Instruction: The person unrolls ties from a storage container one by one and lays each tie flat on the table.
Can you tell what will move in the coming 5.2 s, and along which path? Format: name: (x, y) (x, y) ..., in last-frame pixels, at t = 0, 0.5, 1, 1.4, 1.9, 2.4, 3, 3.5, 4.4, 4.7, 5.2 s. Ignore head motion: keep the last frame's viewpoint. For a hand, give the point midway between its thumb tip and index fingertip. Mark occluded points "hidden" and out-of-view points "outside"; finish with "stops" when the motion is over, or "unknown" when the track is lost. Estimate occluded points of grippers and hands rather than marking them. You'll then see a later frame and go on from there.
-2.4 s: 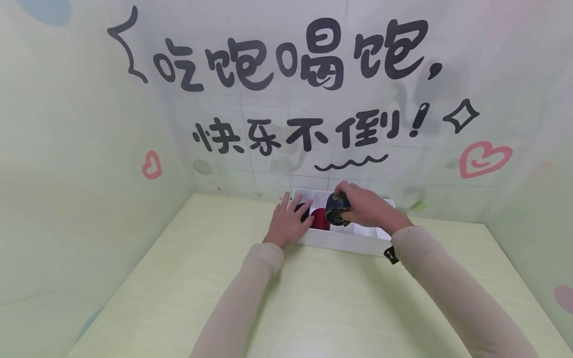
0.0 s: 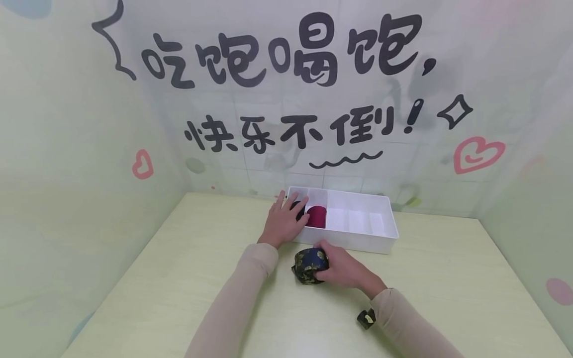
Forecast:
navy floral tie: (310, 266) (311, 266) (311, 268) (310, 266) (312, 267) (312, 268) (312, 267) (311, 268) (321, 267) stops
left hand: (299, 206) (298, 203) (286, 206) (284, 240) (287, 261) (282, 265) (287, 269) (289, 267) (292, 267) (291, 265) (297, 260)
right hand: (306, 262) (307, 265) (307, 265) (308, 265) (308, 265) (308, 266) (307, 266) (302, 263) (318, 259) (322, 261) (323, 263)

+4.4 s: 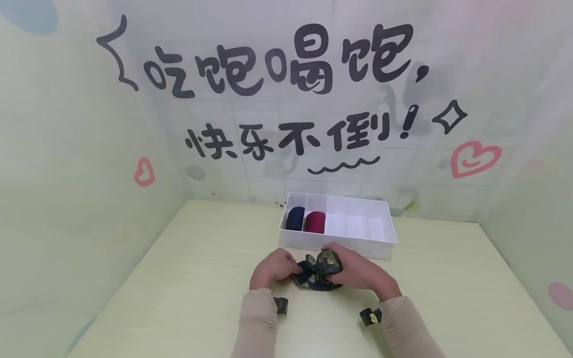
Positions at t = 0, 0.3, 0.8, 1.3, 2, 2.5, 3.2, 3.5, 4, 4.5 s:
navy floral tie: (320, 271) (320, 273) (321, 274) (321, 274) (324, 276) (326, 276) (329, 276) (331, 277) stops
right hand: (317, 263) (321, 266) (322, 267) (322, 267) (334, 269) (336, 273) (343, 269) (345, 268) (346, 268) (351, 269)

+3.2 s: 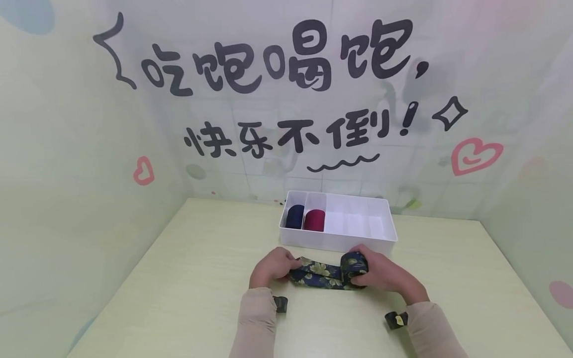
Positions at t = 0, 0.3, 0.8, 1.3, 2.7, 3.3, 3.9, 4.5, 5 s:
navy floral tie: (329, 274) (331, 275) (333, 276) (334, 276) (339, 277) (345, 277) stops
right hand: (342, 268) (345, 266) (346, 266) (351, 267) (359, 268) (372, 269) (387, 275) (372, 273) (377, 274)

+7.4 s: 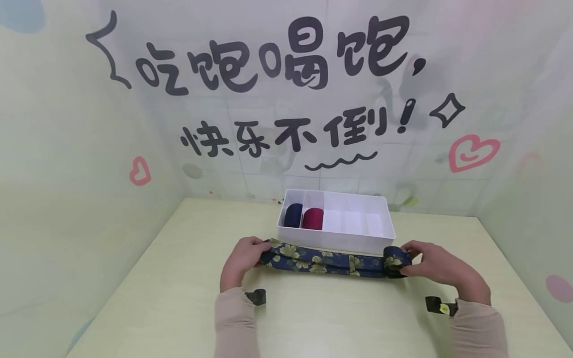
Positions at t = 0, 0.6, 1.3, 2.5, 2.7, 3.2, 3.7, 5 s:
navy floral tie: (336, 262) (297, 255) (276, 261) (279, 262) (278, 262) (276, 262) (276, 262) (284, 263)
left hand: (262, 245) (223, 228) (203, 239) (219, 238) (230, 241) (238, 248) stops
right hand: (391, 263) (351, 259) (329, 263) (324, 261) (319, 264) (314, 262) (318, 262) (341, 269)

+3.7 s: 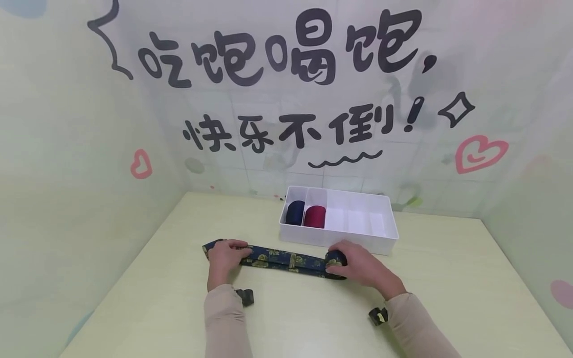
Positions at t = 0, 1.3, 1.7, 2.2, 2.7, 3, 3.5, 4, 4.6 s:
navy floral tie: (278, 260) (286, 261) (291, 262) (292, 262) (293, 262) (296, 262) (300, 264) (303, 264) (305, 264)
right hand: (320, 261) (344, 268) (354, 271) (355, 269) (351, 267) (360, 266) (372, 267) (379, 269) (374, 269)

